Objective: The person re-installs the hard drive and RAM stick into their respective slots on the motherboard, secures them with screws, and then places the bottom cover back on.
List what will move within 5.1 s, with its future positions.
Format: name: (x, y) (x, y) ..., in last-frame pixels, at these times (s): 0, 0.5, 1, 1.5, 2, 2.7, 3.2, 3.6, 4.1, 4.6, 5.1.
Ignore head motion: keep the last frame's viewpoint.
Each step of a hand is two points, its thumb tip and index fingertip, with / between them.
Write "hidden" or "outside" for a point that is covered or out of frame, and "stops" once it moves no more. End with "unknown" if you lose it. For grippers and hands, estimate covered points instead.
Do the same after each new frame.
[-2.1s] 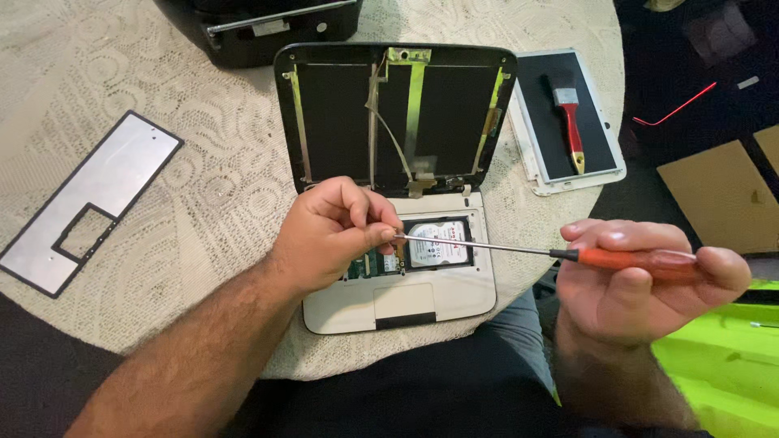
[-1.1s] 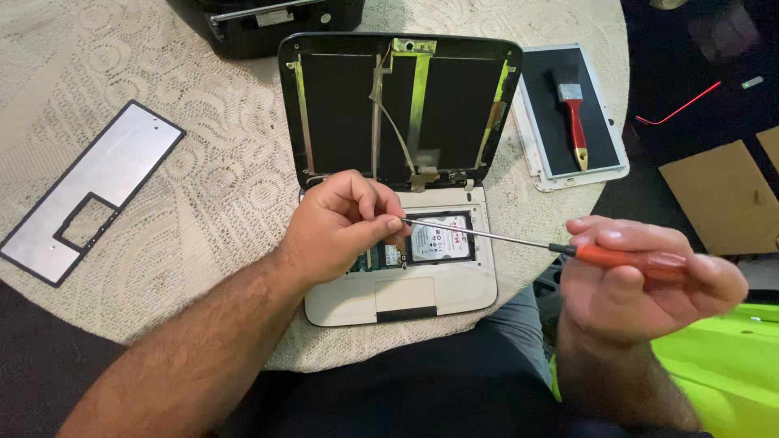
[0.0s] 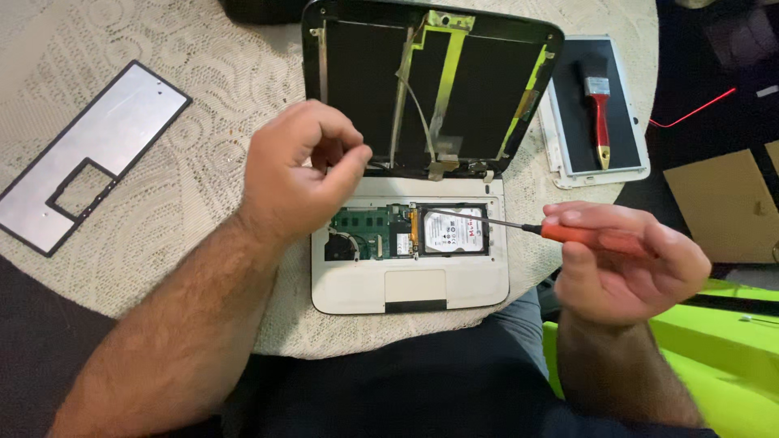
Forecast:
orange-handled screwdriver: (538, 229) (517, 224) (501, 222) (448, 189) (436, 191) (455, 189) (453, 182) (442, 184) (444, 189) (598, 224) (644, 213)
left hand: (362, 151)/(357, 156) (363, 157)/(357, 161) (375, 172)/(370, 169) (387, 195)/(387, 189) (357, 157)/(360, 158) (337, 136)/(332, 136) (341, 133)/(298, 66) (344, 135)/(303, 69) (344, 136)/(306, 73) (339, 131)/(299, 67) (305, 102)/(308, 69)
right hand: (573, 243)/(660, 232) (551, 235)/(628, 224) (534, 239)/(601, 217) (457, 195)/(499, 159) (472, 188)/(481, 161) (451, 181)/(496, 144) (455, 184)/(485, 130) (446, 184)/(470, 134) (446, 183)/(470, 137) (648, 231)/(721, 218) (639, 247)/(641, 269)

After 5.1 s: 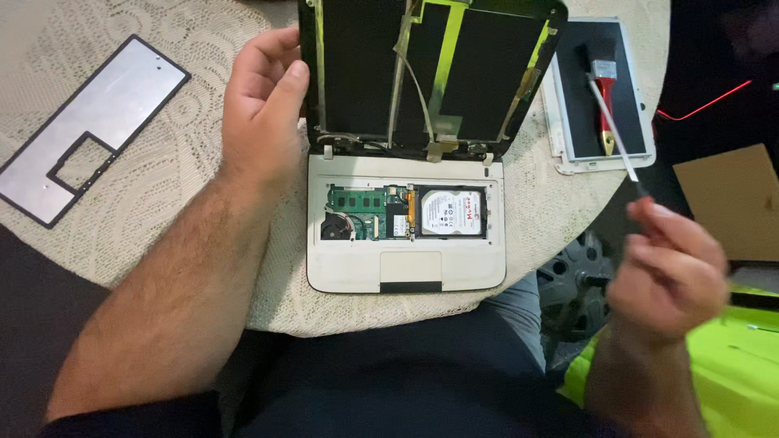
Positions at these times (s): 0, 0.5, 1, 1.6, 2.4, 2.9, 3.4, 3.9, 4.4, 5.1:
orange-handled screwdriver: (643, 192) (541, 170) (526, 169) stops
silver cover plate with black rim: (92, 128) (92, 128) (92, 128) (97, 127) (102, 117) (130, 139) (305, 226) (412, 222) (425, 225) (426, 230)
left hand: (299, 71)/(301, 36) (299, 64)/(320, 50) (293, 63)/(306, 41) (95, 191)/(24, 126) (91, 190)/(47, 123) (95, 221)/(67, 153) (254, 299)/(258, 236) (365, 259)/(387, 209) (378, 253)/(405, 201) (373, 261)/(400, 203)
right hand: (637, 228)/(638, 250) (535, 201)/(526, 200) (512, 211)/(516, 188) (514, 213)/(519, 190) (519, 213)/(523, 192) (521, 213)/(530, 190) (497, 265)/(495, 241) (518, 236)/(512, 214) (513, 240)/(524, 219) (516, 248)/(520, 229)

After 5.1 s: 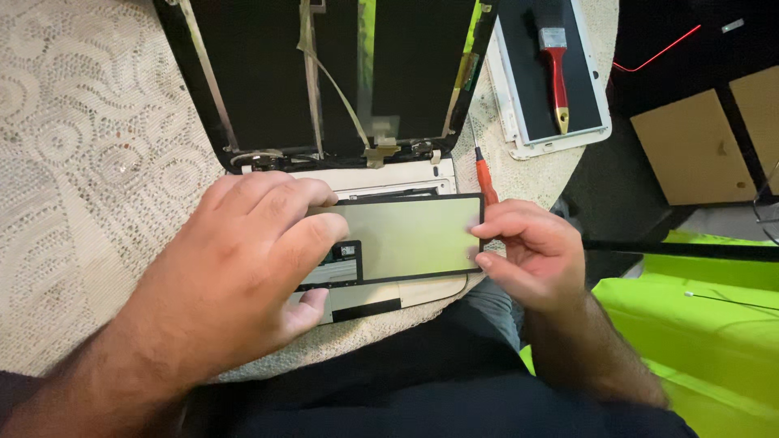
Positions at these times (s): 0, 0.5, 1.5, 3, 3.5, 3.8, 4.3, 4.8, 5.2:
silver cover plate with black rim: (380, 241) (380, 242) (379, 244) (384, 246) (383, 239) (352, 226) (363, 226) (359, 224) (354, 224)
left hand: (317, 297)/(334, 233) (312, 295)/(333, 235) (313, 293)/(334, 239) (314, 292)/(340, 246) (326, 290)/(337, 243) (306, 289)/(313, 219) (322, 275)/(335, 215) (317, 280)/(336, 219) (301, 270)/(302, 217)
right hand: (476, 254)/(479, 233) (464, 263)/(481, 225) (461, 262)/(478, 233) (466, 236)/(472, 237) (481, 226)/(485, 226) (519, 210)/(522, 214) (501, 229)/(498, 234) (462, 224)/(459, 237) (462, 226)/(458, 237)

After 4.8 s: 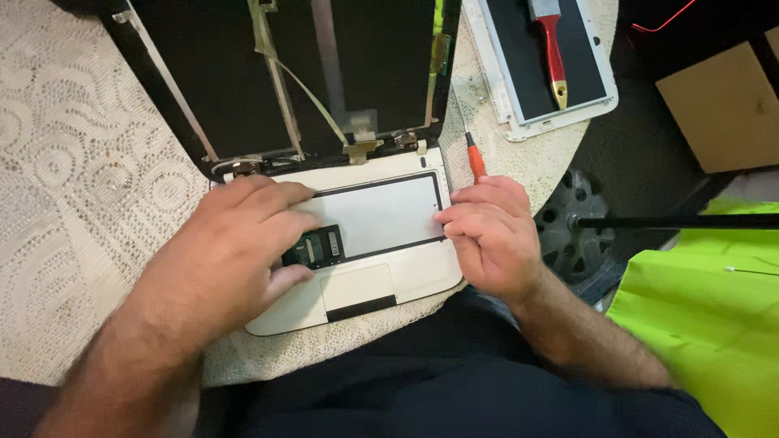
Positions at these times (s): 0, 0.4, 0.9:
left hand: (308, 284)/(321, 222) (293, 275)/(289, 222) (392, 326)/(420, 234)
right hand: (451, 218)/(449, 231) (449, 220)/(448, 232) (449, 205)/(451, 209)

